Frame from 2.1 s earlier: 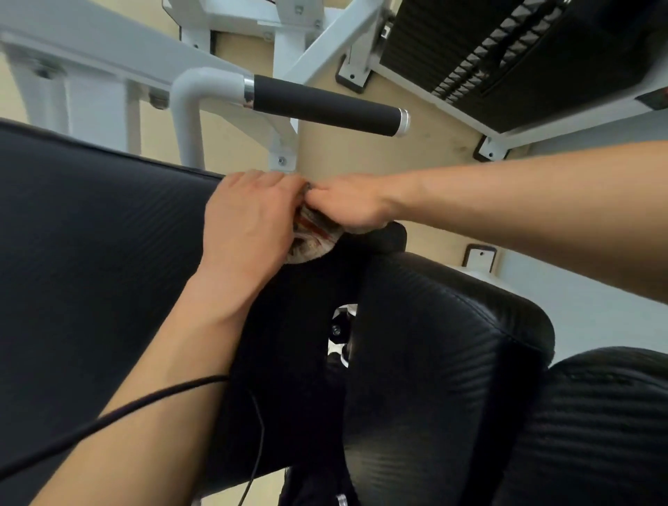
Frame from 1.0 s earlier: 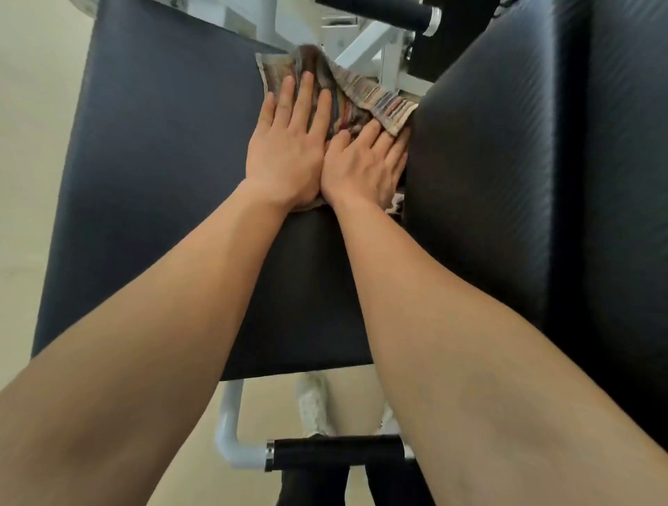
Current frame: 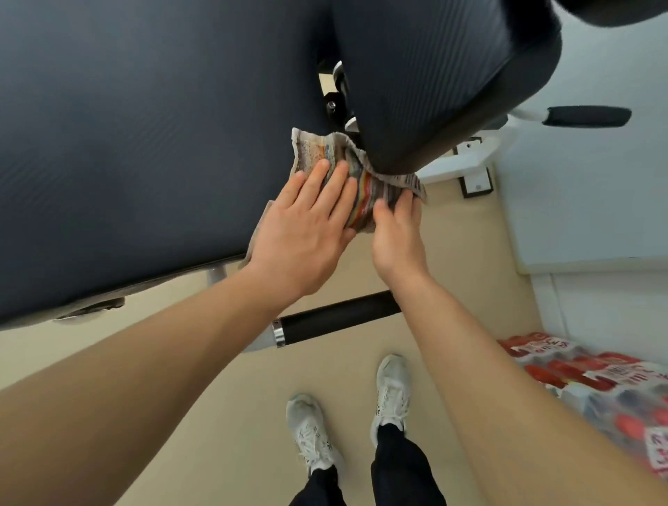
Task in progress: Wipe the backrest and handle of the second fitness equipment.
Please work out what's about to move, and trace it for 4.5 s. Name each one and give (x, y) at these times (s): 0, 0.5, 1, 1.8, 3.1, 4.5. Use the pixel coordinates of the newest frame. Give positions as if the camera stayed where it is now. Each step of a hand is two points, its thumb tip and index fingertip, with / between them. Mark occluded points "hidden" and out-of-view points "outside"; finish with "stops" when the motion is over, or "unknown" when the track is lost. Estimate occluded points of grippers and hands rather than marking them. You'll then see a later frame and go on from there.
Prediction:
striped multicolored rag: (350, 186) (365, 201) (362, 194) (285, 155) (309, 170) (270, 228)
left hand: (353, 225)/(346, 173) (364, 241)/(362, 191) (344, 227)/(358, 177) (274, 170)/(266, 113) (298, 225)/(294, 165) (220, 277)/(254, 215)
right hand: (379, 199)/(395, 181) (408, 196)/(383, 192) (400, 192)/(395, 181) (279, 166)/(311, 137) (293, 198)/(336, 168) (316, 201)/(312, 208)

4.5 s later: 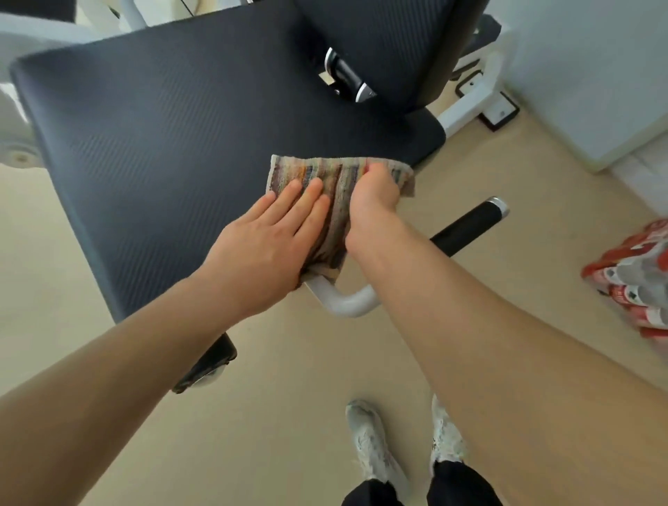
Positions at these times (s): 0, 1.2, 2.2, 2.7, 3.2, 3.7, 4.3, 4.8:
striped multicolored rag: (334, 207) (201, 310) (196, 309) (185, 326) (197, 320) (149, 332) (139, 317) (150, 324)
left hand: (312, 263)/(317, 196) (190, 371)/(191, 313) (152, 352)/(173, 300) (151, 366)/(148, 326) (137, 342)/(174, 304) (136, 359)/(131, 297) (187, 354)/(124, 323) (229, 374)/(140, 318)
right hand: (362, 165)/(359, 181) (184, 324)/(217, 282) (209, 308)/(262, 251) (186, 335)/(231, 274) (209, 297)/(202, 284) (130, 336)/(130, 286) (93, 296)/(102, 260) (105, 317)/(109, 264)

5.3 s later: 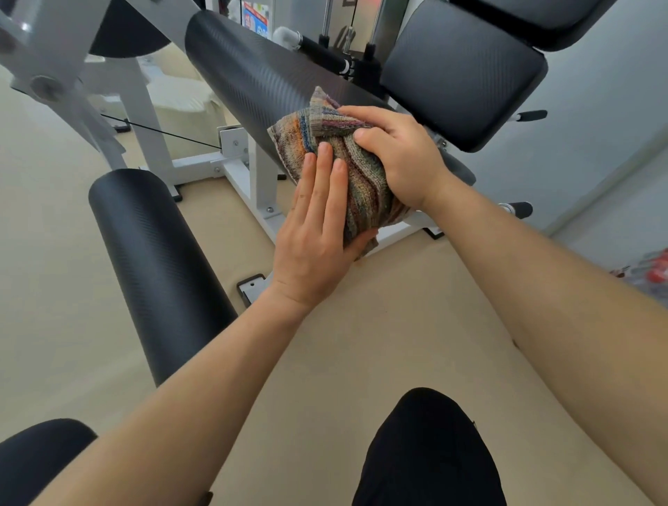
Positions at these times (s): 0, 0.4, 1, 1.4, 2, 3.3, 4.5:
striped multicolored rag: (347, 162) (347, 171) (352, 169) (264, 89) (257, 86) (247, 67) (86, 288)
left hand: (372, 213)/(332, 161) (371, 226)/(332, 163) (307, 117)/(271, 92) (212, 56)/(199, 51) (215, 76)/(212, 82) (189, 37)/(191, 45) unknown
right hand: (355, 125)/(334, 110) (353, 128)/(336, 111) (295, 98)/(294, 74) (201, 36)/(207, 19) (213, 52)/(210, 24) (191, 15)/(196, 19) (249, 175)/(204, 183)

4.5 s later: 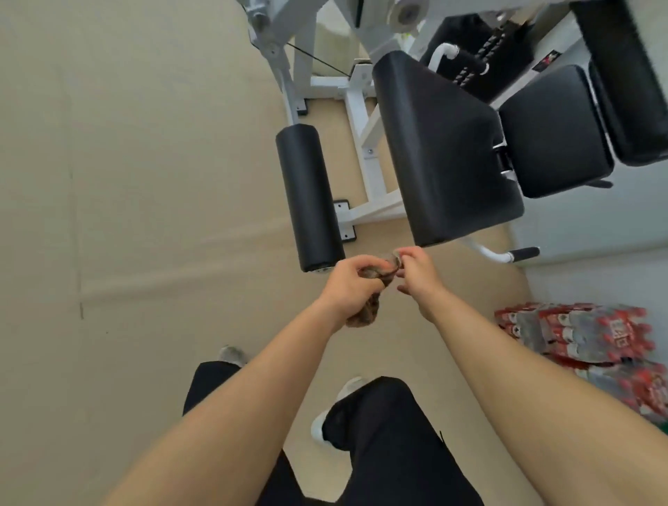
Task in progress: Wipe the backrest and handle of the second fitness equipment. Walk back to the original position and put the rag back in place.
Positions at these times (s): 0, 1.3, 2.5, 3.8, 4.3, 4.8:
striped multicolored rag: (373, 287) outside outside outside outside outside
left hand: (379, 287)/(392, 271) outside outside outside outside outside
right hand: (399, 259)/(386, 253) outside outside outside outside outside

